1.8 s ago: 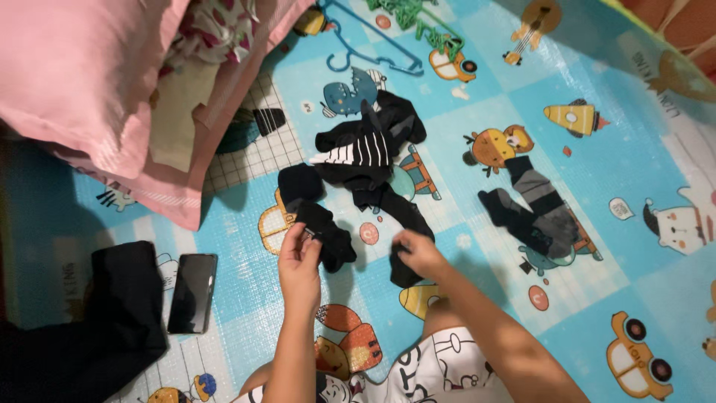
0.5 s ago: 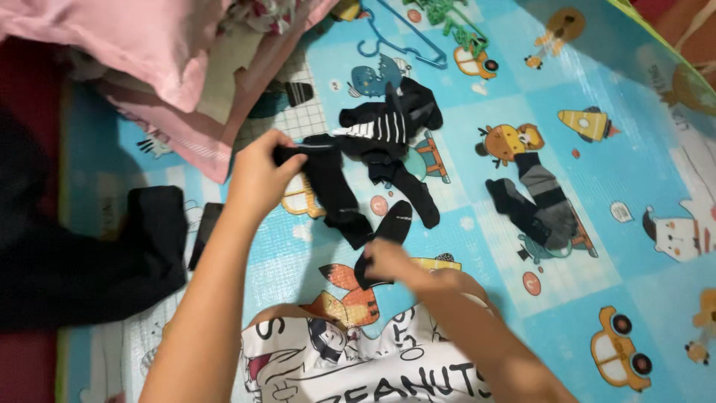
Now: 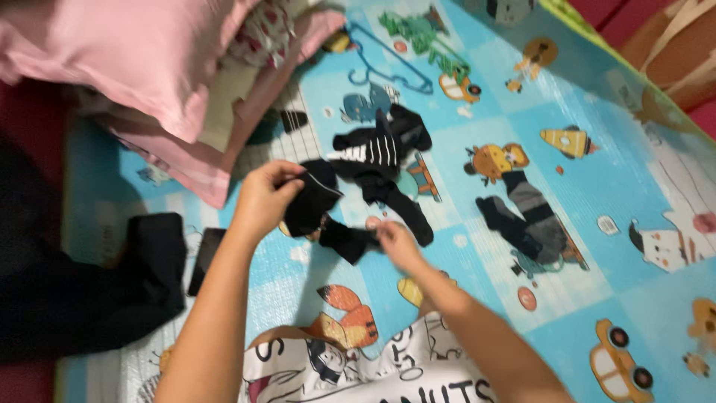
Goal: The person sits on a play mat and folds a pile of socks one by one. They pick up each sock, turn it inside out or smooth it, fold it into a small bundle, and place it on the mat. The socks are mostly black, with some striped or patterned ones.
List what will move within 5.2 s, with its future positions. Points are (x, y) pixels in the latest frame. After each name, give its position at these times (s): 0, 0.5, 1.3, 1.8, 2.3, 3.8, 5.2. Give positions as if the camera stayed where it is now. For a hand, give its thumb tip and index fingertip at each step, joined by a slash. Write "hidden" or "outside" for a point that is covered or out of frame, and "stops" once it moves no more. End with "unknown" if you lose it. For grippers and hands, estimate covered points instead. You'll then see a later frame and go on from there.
black ankle sock with grey cuff line: (312, 197) (363, 195) (344, 153) (353, 193) (354, 186) (354, 197) (314, 163)
black ankle sock with white lettering: (369, 238) (374, 208) (347, 159) (361, 197) (364, 191) (358, 200) (317, 167)
left hand: (300, 184)/(301, 173) (344, 167)/(344, 158) (339, 150)/(334, 125) (299, 202)/(349, 187) (301, 178)/(284, 165) (344, 200)/(326, 192) (326, 174)/(294, 158)
right hand: (379, 235)/(377, 231) (369, 155)/(362, 147) (387, 166)/(359, 182) (387, 180)/(369, 173) (402, 171)/(389, 169) (382, 173)/(360, 178) (376, 184)/(350, 143)

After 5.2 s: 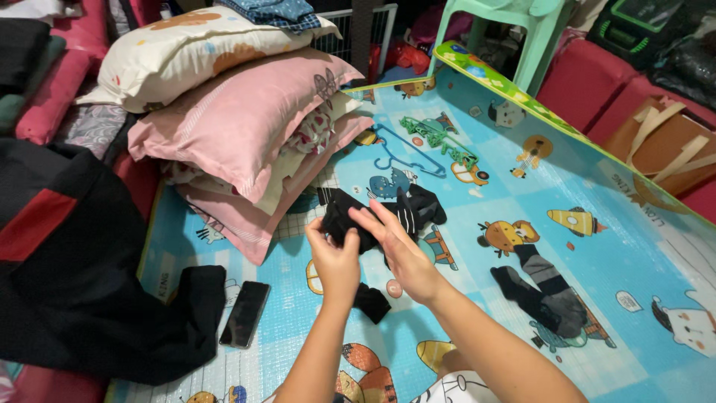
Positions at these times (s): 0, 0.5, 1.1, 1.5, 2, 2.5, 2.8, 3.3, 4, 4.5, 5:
black ankle sock with grey cuff line: (345, 218) (377, 219) (373, 213) (369, 222) (368, 237) (390, 225) (367, 242) (372, 246) (363, 283) (358, 344) (362, 293)
black ankle sock with white lettering: (347, 222) (377, 219) (373, 213) (369, 222) (368, 237) (390, 225) (367, 242) (372, 246) (363, 283) (358, 344) (362, 293)
left hand: (353, 229)/(329, 216) (378, 233)/(376, 217) (365, 231)/(364, 225) (337, 223)/(344, 222) (351, 203)/(350, 210) (382, 235)/(393, 236) (361, 267)/(355, 262) (378, 278)/(372, 275) (357, 275)/(353, 258) (332, 313)/(337, 314) (342, 292)/(345, 285)
right hand: (392, 231)/(373, 203) (382, 227)/(381, 211) (372, 226)/(369, 206) (380, 222)/(370, 213) (374, 234)/(363, 222) (405, 227)/(391, 208) (369, 258)/(369, 236) (376, 256)/(371, 239) (372, 265)/(369, 264) (350, 317)/(349, 325) (362, 287)/(360, 279)

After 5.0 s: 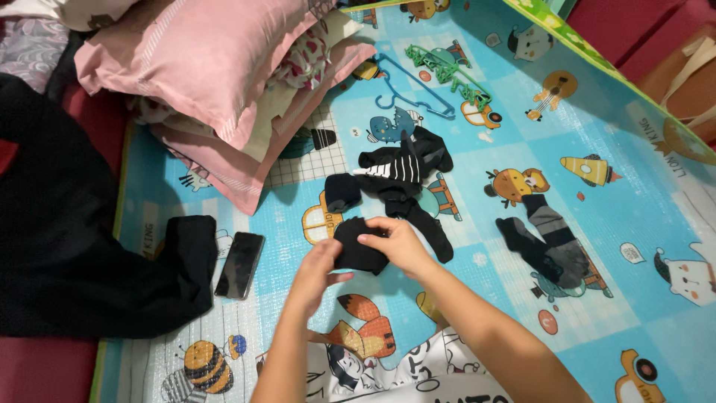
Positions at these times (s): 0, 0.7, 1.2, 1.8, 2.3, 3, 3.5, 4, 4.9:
black ankle sock with grey cuff line: (360, 246) (307, 204) (308, 212) stops
black ankle sock with white lettering: (360, 246) (307, 204) (308, 212) stops
black sock with sole logo: (387, 274) (387, 274) (376, 221) (404, 207) (390, 199) (410, 210) (429, 210) (408, 207) (396, 217)
black sock with grey markings: (431, 232) (431, 232) (431, 232) (431, 232) (429, 225) (432, 225) (435, 206) (436, 211) (423, 216)
left hand: (339, 246)/(342, 238) (303, 212)/(287, 216) (351, 264)/(342, 246) (349, 237)/(345, 230) (334, 239)/(328, 229) (356, 242)/(353, 234) (354, 238)/(350, 227) (347, 237)/(345, 228) (342, 223)/(342, 210)
right hand: (361, 241)/(358, 232) (377, 214)/(377, 200) (377, 259)/(378, 252) (401, 239)/(404, 229) (391, 214)/(395, 206) (441, 252)/(441, 247) (436, 207)/(429, 201) (482, 249)/(492, 242) (431, 211)/(430, 203)

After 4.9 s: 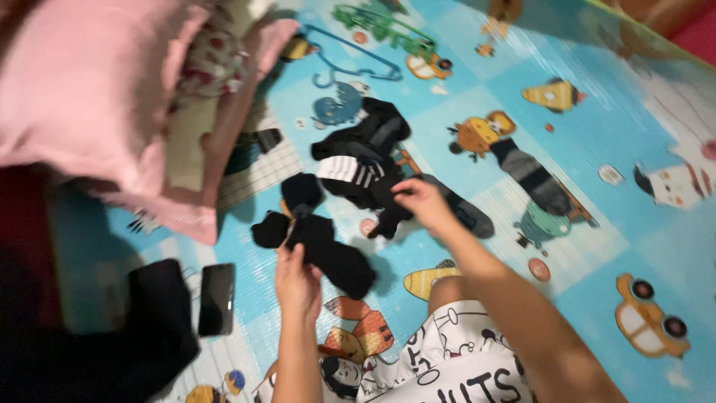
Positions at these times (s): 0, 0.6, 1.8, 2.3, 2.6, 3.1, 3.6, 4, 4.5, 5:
black sock with sole logo: (333, 255) (277, 345) (340, 277) (370, 257) (373, 263) stops
black sock with grey markings: (389, 208) (381, 248) (419, 233) stops
plain black sock: (386, 118) (386, 118) (386, 118) (386, 118) (386, 118) (386, 118) (398, 108) (365, 203) (369, 220) (338, 181)
dark grey sock: (358, 139) (358, 139) (358, 139) (358, 139) (357, 154) (410, 173) stops
left hand: (298, 247)/(296, 231) (257, 248)/(271, 229) (322, 257)/(326, 251) (348, 245)/(342, 241) stops
right hand: (397, 199)/(394, 191) (389, 206)/(377, 185) (377, 174)/(377, 156) (345, 178)/(350, 141) (363, 202)/(354, 180) (412, 139)/(418, 142) (407, 107)/(410, 105) (370, 173)/(370, 176) (352, 216)/(352, 214) (325, 168)/(316, 168)

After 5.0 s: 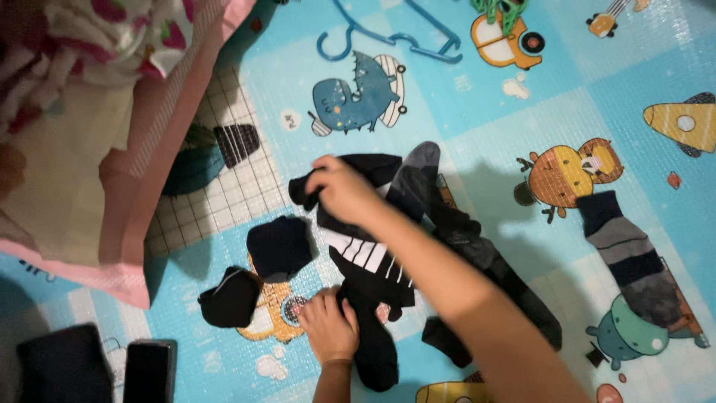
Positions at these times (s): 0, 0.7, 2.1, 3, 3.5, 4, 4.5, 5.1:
black sock with grey markings: (446, 340) (446, 340) (446, 340) (446, 340) (446, 340) (446, 340) (441, 305) outside
plain black sock: (341, 215) outside outside outside outside (631, 345) (602, 374) outside
plain black sock: (352, 175) (404, 287) (337, 331) (342, 319) (323, 371) (369, 243) stops
left hand: (345, 300)/(335, 286) (336, 284)/(313, 264) (295, 348)/(285, 329) (314, 400)/(324, 336) outside (323, 321)/(319, 301) (429, 305)/(424, 291) (356, 352)/(362, 335)
right hand: (325, 190)/(312, 189) (523, 238)/(530, 267) (425, 348)/(415, 344) (540, 370)/(509, 365) (553, 348)/(523, 345) (670, 280)/(657, 269) (645, 298)/(631, 286) outside/(415, 386)

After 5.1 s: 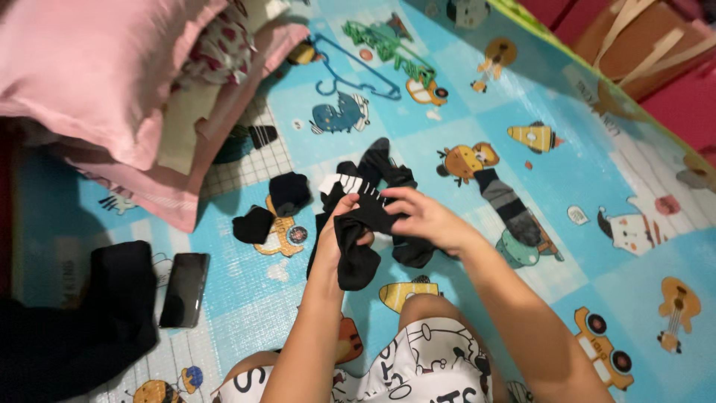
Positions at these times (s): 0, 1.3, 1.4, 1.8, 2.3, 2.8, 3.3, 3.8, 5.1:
black sock with grey markings: (358, 241) (347, 300) (352, 290) (317, 220) (277, 221) (324, 230) (303, 235) (271, 266) (324, 280)
plain black sock: (409, 241) (360, 225) (362, 221) (389, 239) (384, 224) (346, 223) (329, 216) (358, 226) (344, 252)
left hand: (351, 209)/(354, 198) (310, 332)/(298, 252) (324, 319)/(308, 254) (242, 227)/(248, 223) (227, 196)/(238, 175) (330, 213)/(319, 205) (297, 201)/(286, 208) (273, 234)/(283, 215) (304, 259)/(300, 242)
right hand: (397, 223)/(384, 200) (373, 183)/(386, 219) (378, 179)/(381, 208) (388, 199)/(372, 200) (382, 177)/(374, 176) (347, 195)/(348, 189) (327, 190)/(322, 175) (355, 183)/(333, 193) (368, 230)/(397, 219)

